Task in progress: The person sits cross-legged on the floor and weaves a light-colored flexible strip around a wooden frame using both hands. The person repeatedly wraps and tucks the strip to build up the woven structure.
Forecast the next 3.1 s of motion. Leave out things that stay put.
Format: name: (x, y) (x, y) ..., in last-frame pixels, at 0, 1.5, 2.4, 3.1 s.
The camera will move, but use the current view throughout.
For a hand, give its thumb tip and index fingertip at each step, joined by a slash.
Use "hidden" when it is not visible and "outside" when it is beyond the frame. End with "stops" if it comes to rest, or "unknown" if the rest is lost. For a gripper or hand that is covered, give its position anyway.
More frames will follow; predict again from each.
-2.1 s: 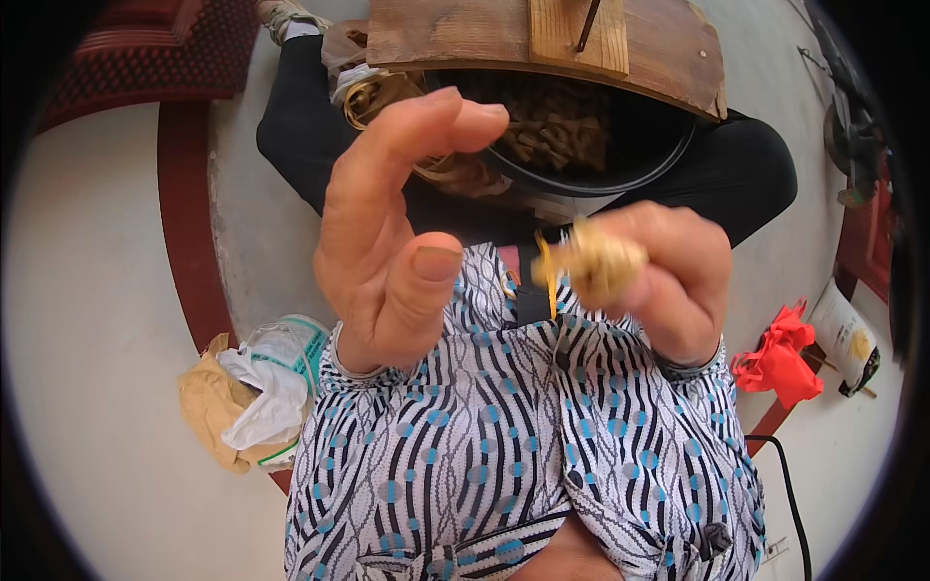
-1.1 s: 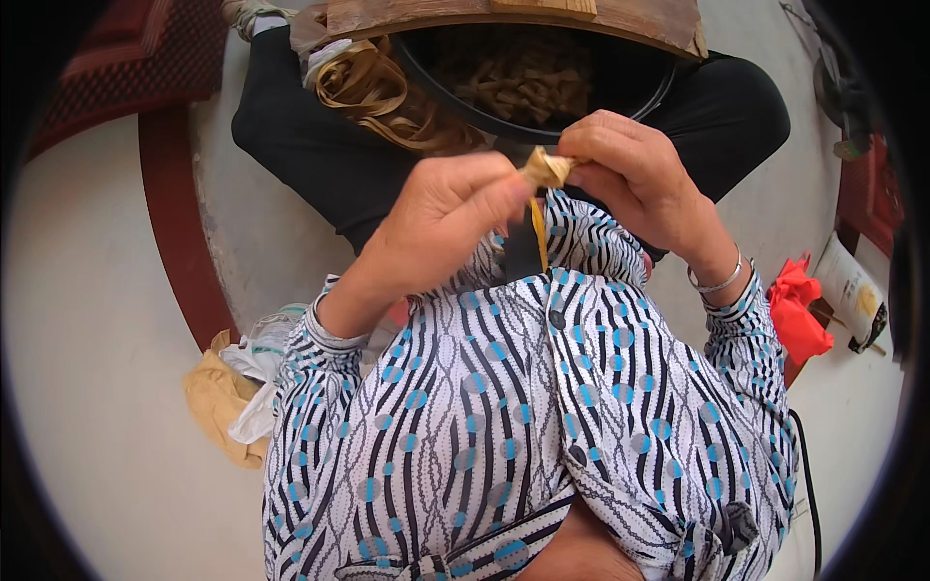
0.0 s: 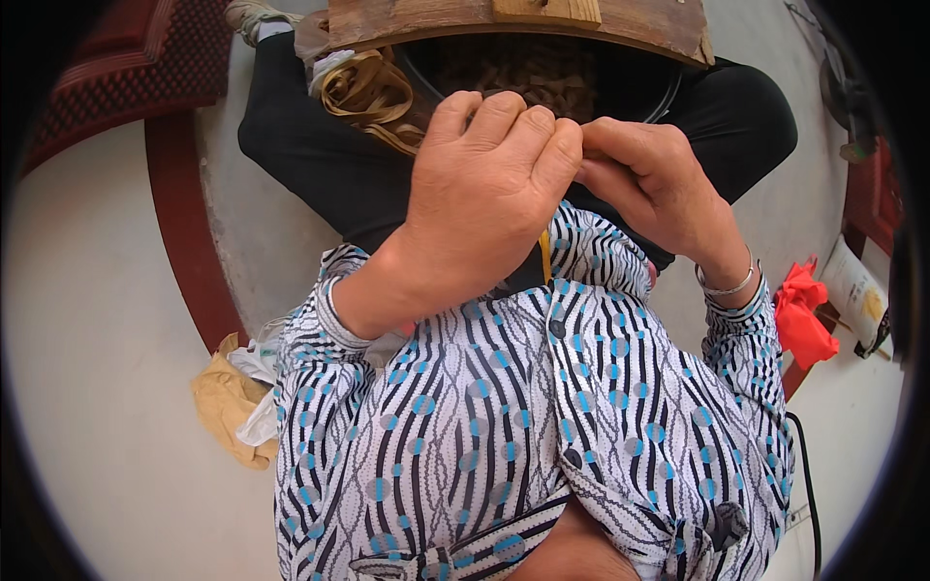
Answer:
short knotted tan strip: hidden (578, 169) outside outside
left hand: (546, 167)/(574, 126) (565, 182)/(559, 168) outside outside
right hand: (575, 172)/(580, 155) (589, 183)/(601, 172) outside (605, 52)/(601, 41)

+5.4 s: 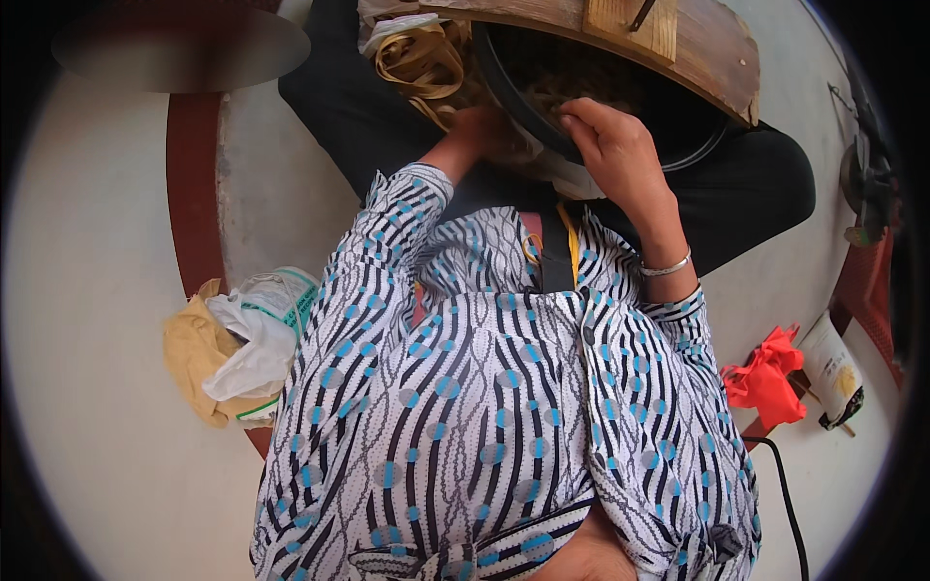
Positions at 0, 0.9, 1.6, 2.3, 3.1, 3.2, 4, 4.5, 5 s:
long tan flexible strip: hidden (530, 245) (554, 150) (645, 203) (674, 95) (666, 89) (649, 122) (645, 86) (621, 114)
left hand: (517, 140)/(513, 126) (575, 408)/(595, 355) (391, 102)/(377, 75) (648, 223)/(654, 246) (674, 127)/(682, 96) (667, 121)/(674, 98) (625, 122)/(656, 93) (641, 84)/(647, 76) (604, 131)/(602, 124)
right hand: (570, 120)/(570, 113) (550, 278)/(539, 249) (666, 252)/(669, 238) (645, 155)/(663, 147) (670, 80)/(662, 58) (659, 83)/(654, 63) (656, 110)/(618, 113) (650, 101)/(649, 88) (707, 84)/(688, 55)

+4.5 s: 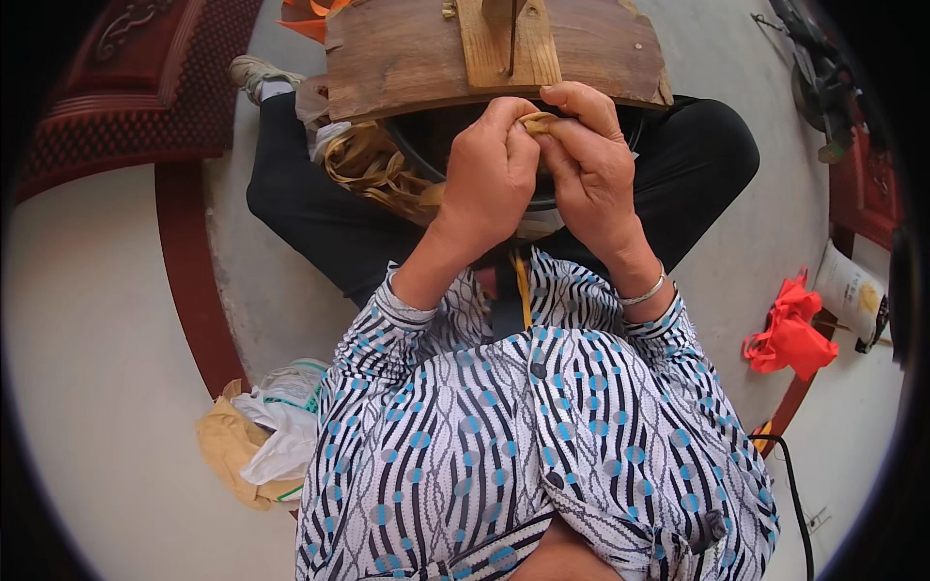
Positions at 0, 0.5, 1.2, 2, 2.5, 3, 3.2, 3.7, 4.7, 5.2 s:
long tan flexible strip: (536, 123) (525, 159) (544, 147) (533, 150) (516, 47) (459, 46) (474, 77) (527, 208) (534, 158) (534, 137)
left hand: (532, 124)/(538, 112) (513, 181)/(512, 174) (505, 175)/(505, 157) (507, 166)/(509, 159) (479, 47)/(486, 55) (443, 49)/(439, 58) (508, 98)/(520, 112) (505, 114)/(524, 131) (524, 169)/(524, 129) (530, 149)/(525, 119)
right hand: (545, 136)/(539, 125) (588, 96)/(564, 75) (565, 148)/(555, 90) (572, 142)/(557, 132) (571, 43)/(556, 38) (559, 70)/(561, 55) (508, 91)/(530, 79) (527, 215)/(489, 215) (531, 148)/(503, 158) (533, 149)/(528, 141)

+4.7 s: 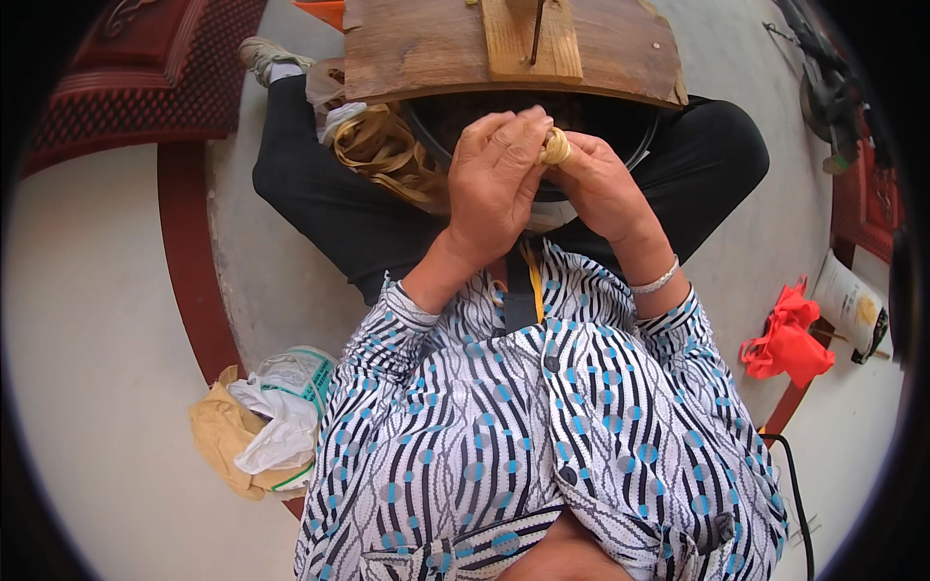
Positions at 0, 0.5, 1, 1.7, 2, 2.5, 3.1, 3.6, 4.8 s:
long tan flexible strip: (554, 147) (555, 126) (537, 147) (546, 186) (549, 178) (548, 33) (532, 63) (523, 197) (570, 139)
left hand: (542, 158)/(547, 118) (551, 138)/(547, 108) (524, 164)/(528, 155) (520, 187)/(511, 196) (541, 184)/(530, 194) (512, 28)/(518, 33) (511, 49)/(513, 67) (523, 99)/(519, 114) (545, 150)/(563, 112)
right hand: (551, 136)/(522, 146) (553, 138)/(548, 130) (595, 88)/(573, 77) (570, 193)/(586, 178) (564, 193)/(577, 183) (604, 42)/(584, 36) (572, 89)/(574, 64) (543, 224)/(545, 227) (578, 133)/(534, 132)

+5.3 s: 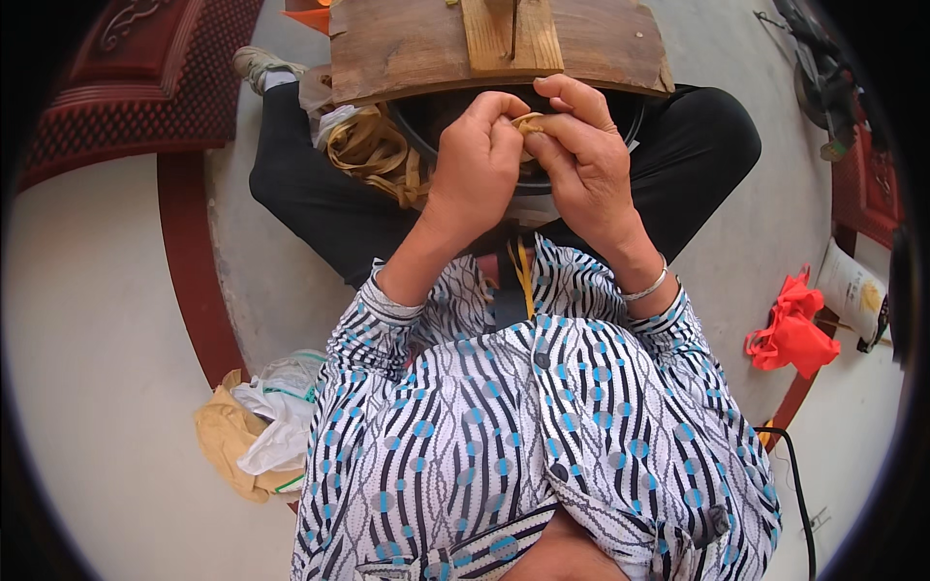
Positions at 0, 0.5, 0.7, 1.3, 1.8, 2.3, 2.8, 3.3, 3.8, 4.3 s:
long tan flexible strip: (527, 125) (510, 149) (526, 146) (541, 117) (495, 22) (508, 167) (662, 204) (538, 109) (542, 137) (538, 114)
left hand: (521, 117)/(524, 108) (502, 172)/(496, 162) (500, 158)/(491, 156) (513, 120)/(515, 118) (472, 12)/(463, 14) (529, 105)/(552, 135) (584, 155)/(602, 128) (531, 140)/(531, 124) (524, 148)/(532, 112) (532, 109)/(541, 116)
right hand: (532, 135)/(528, 126) (555, 119)/(539, 101) (549, 158)/(550, 145) (568, 116)/(564, 106) (545, 29)/(541, 23) (504, 66)/(541, 71) (588, 227)/(562, 184) (538, 102)/(537, 97) (545, 127)/(511, 135) (552, 107)/(542, 101)

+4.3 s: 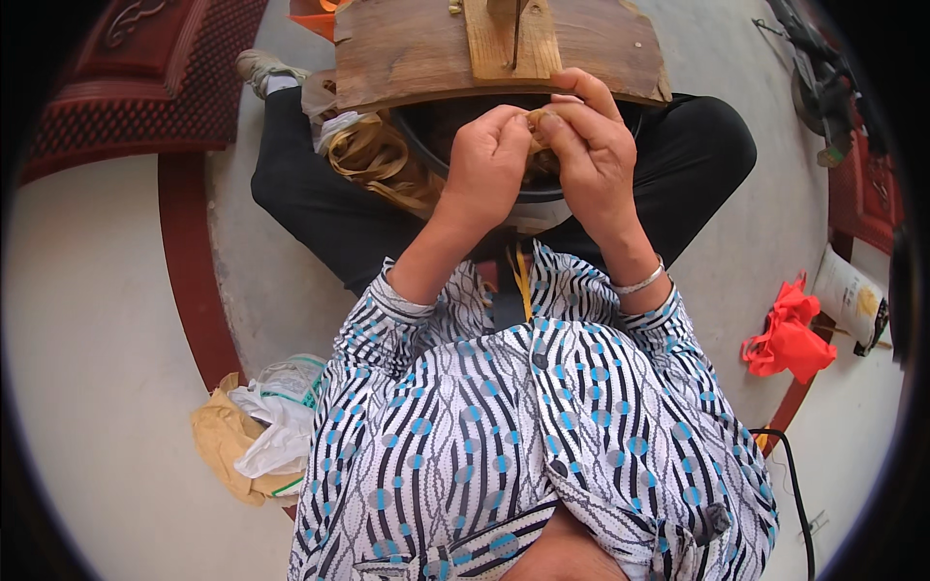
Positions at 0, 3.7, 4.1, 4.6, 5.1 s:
long tan flexible strip: (536, 123) (516, 111) (511, 112) (505, 138) (506, 178)
left hand: (530, 118)/(539, 125) (509, 131)/(509, 83) (506, 109)/(505, 115) (488, 154)/(483, 143) (479, 177)/(480, 171)
right hand: (550, 116)/(541, 110) (528, 107)/(495, 101) (518, 126)/(514, 115) (561, 97)/(554, 60) (540, 180)/(527, 158)

